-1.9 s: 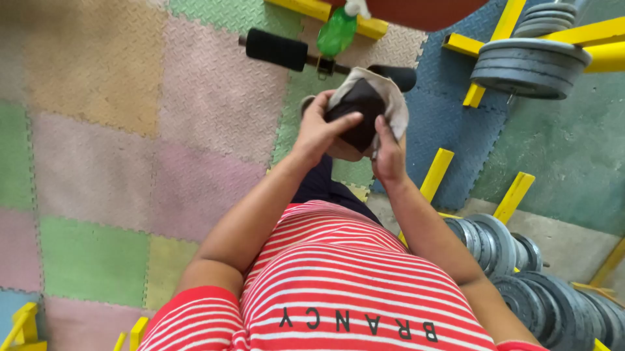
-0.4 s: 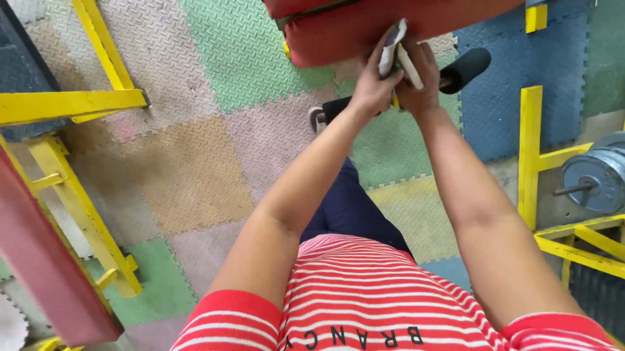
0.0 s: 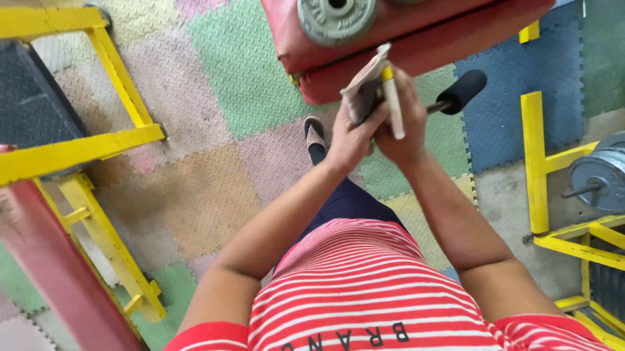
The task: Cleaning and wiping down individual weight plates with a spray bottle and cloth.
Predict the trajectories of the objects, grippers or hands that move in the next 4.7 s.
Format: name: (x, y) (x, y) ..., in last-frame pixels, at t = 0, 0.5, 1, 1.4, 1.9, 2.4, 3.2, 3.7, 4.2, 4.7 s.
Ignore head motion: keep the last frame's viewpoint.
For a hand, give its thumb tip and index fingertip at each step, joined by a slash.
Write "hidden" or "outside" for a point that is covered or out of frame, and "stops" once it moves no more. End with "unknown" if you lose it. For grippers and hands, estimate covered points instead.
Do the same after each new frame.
beige and dark grey cloth: (363, 88) (282, 57) outside outside outside outside outside outside outside outside
green spray bottle: (391, 112) (320, 107) (277, 89) (253, 61) (259, 26) (282, 31) outside outside outside outside
left hand: (385, 107)/(371, 72) (293, 67)/(284, 32) outside outside outside outside outside outside outside outside
right hand: (371, 98)/(386, 67) (321, 100)/(327, 57) (297, 63)/(310, 51) (279, 43)/(297, 37) (278, 10)/outside (309, 20)/(325, 22) outside outside outside outside/(300, 5)

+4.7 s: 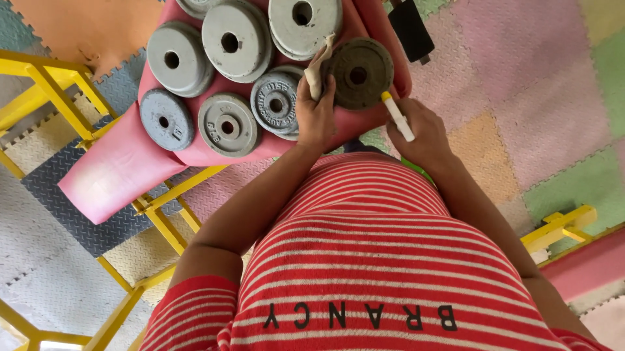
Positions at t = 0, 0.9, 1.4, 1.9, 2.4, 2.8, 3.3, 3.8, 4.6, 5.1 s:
beige and dark grey cloth: (319, 68) (372, 71) (349, 78) (360, 100) (351, 75) (351, 96) (353, 84) (323, 96) (340, 99) (275, 88)
green spray bottle: (408, 144) (444, 89) (434, 72) (431, 78) (436, 93) (418, 113) (409, 132) (391, 144) (385, 144) (294, 120)
left hand: (332, 77)/(322, 53) (406, 104)/(402, 60) (362, 93)/(349, 59) (389, 127)/(386, 88) (388, 90)/(376, 51) (371, 130)/(389, 98) (383, 120)/(391, 68) (350, 122)/(349, 81) (352, 129)/(370, 104) (276, 95)/(270, 76)
right hand: (389, 125)/(391, 105) (428, 83)/(424, 64) (415, 69)/(406, 54) (414, 73)/(404, 56) (424, 82)/(416, 63) (407, 100)/(401, 79) (402, 119)/(399, 97) (387, 133)/(384, 113) (378, 137)/(372, 112) (291, 116)/(286, 84)

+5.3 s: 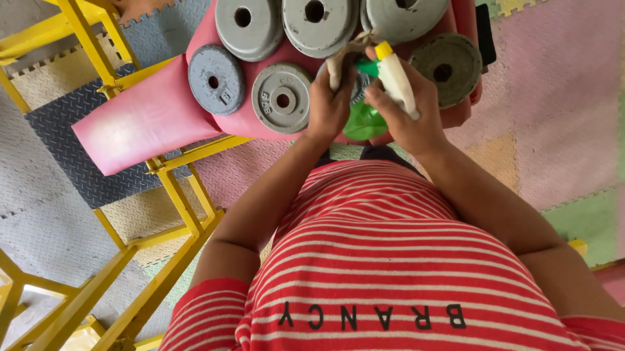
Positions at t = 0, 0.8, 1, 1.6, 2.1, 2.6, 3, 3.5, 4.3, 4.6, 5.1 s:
beige and dark grey cloth: (346, 60) (358, 37) (370, 30) (355, 48) (352, 58) (352, 78) (359, 75) (497, 53) (480, 78) (480, 49) (483, 60)
green spray bottle: (373, 105) (373, 73) (378, 71) (309, 65) (289, 82) (311, 73) (319, 53) (316, 73) stops
left hand: (354, 72)/(352, 51) (365, 48)/(337, 2) (380, 100)/(371, 56) (332, 75)/(304, 37) (302, 77)/(285, 39) (329, 63)/(319, 27) (331, 68)/(306, 17) (417, 98)/(424, 54) (461, 125)/(451, 47) (473, 110)/(445, 40) (492, 109)/(450, 40)
right hand: (370, 92)/(373, 52) (384, 50)/(389, 18) (409, 28)/(411, 12) (345, 52)/(386, 6) (360, 47)/(353, 34) (361, 73)/(360, 62) (370, 67)/(363, 61) (492, 67)/(503, 42) (479, 102)/(464, 95) (476, 69)/(460, 58) (490, 91)/(468, 86)

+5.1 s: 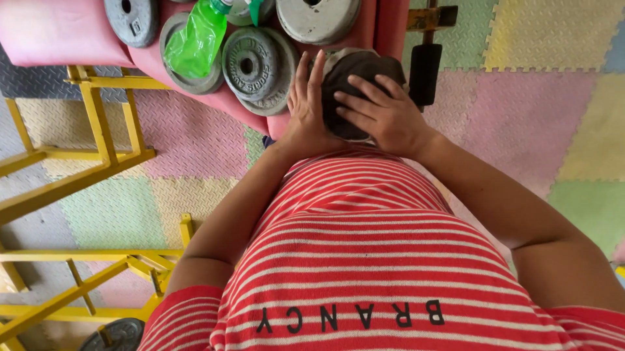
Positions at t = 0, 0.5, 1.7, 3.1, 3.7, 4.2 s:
beige and dark grey cloth: (359, 90) (357, 69) (351, 103) (373, 86) (326, 154) (363, 82)
olive-grey weight plate: (352, 96) (349, 93) (328, 81) (346, 101) (346, 107) (351, 105)
left hand: (357, 142)/(318, 53) (370, 112)/(325, 45) (324, 125)/(318, 45) (334, 129)/(346, 68) (327, 107)/(345, 64) (330, 107)/(347, 66)
right hand: (357, 124)/(340, 110) (366, 94)/(359, 58) (351, 122)/(347, 101) (363, 101)/(368, 80) (311, 159)/(313, 142) (338, 94)/(352, 66)

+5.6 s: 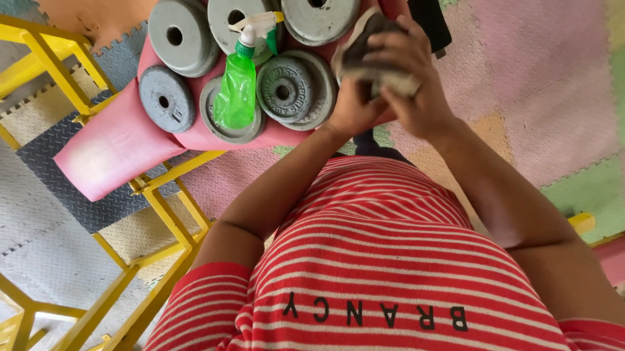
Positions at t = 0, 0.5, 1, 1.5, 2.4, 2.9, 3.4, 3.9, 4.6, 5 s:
beige and dark grey cloth: (371, 54) (416, 38) (360, 65) (390, 60) (348, 95) (396, 34) (396, 34) (417, 35) (358, 86) (400, 21)
olive-grey weight plate: (373, 84) (377, 64) (354, 90) (361, 93) (365, 75) (366, 65) (365, 68) (376, 64) (371, 63) (368, 63)
left hand: (394, 95)/(387, 57) (378, 82)/(381, 40) (365, 96)/(370, 79) (367, 105)/(364, 77) (376, 76)/(353, 47) (379, 74)/(368, 48) (376, 78)/(367, 54) (384, 74)/(377, 50) (354, 71)/(360, 47) (376, 72)/(370, 51)
right hand: (385, 71)/(366, 59) (412, 55)/(409, 30) (365, 91)/(353, 65) (379, 84)/(379, 63) (365, 126)/(342, 101) (402, 45)/(393, 25) (392, 59)/(378, 42) (401, 54)/(405, 23) (371, 99)/(350, 87) (403, 35)/(389, 21)

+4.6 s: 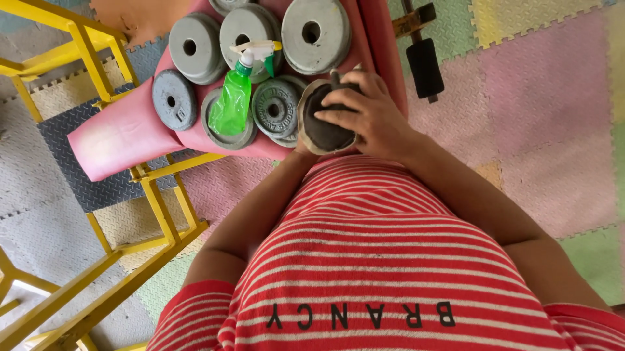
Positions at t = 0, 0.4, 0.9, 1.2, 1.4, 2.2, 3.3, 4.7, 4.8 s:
beige and dark grey cloth: (327, 115) (374, 66) (355, 78) (344, 93) (350, 91) (339, 72) (341, 91) (336, 124) (338, 131)
olive-grey weight plate: (347, 98) (345, 97) (343, 97) (342, 104) (341, 107) (325, 97) (322, 93) stops
left hand: (330, 101)/(343, 82) (351, 106)/(348, 87) (357, 101)/(348, 85) (353, 106)/(350, 92) (356, 108)/(349, 93) (335, 97)/(326, 78) (305, 81)/(314, 62) stops
right hand: (339, 128)/(318, 115) (375, 78)/(365, 65) (349, 96)/(343, 75) (351, 105)/(347, 74) (352, 107)/(346, 82) (338, 96)/(332, 64) (343, 106)/(339, 80) (338, 136)/(329, 116) (341, 143)/(330, 125)

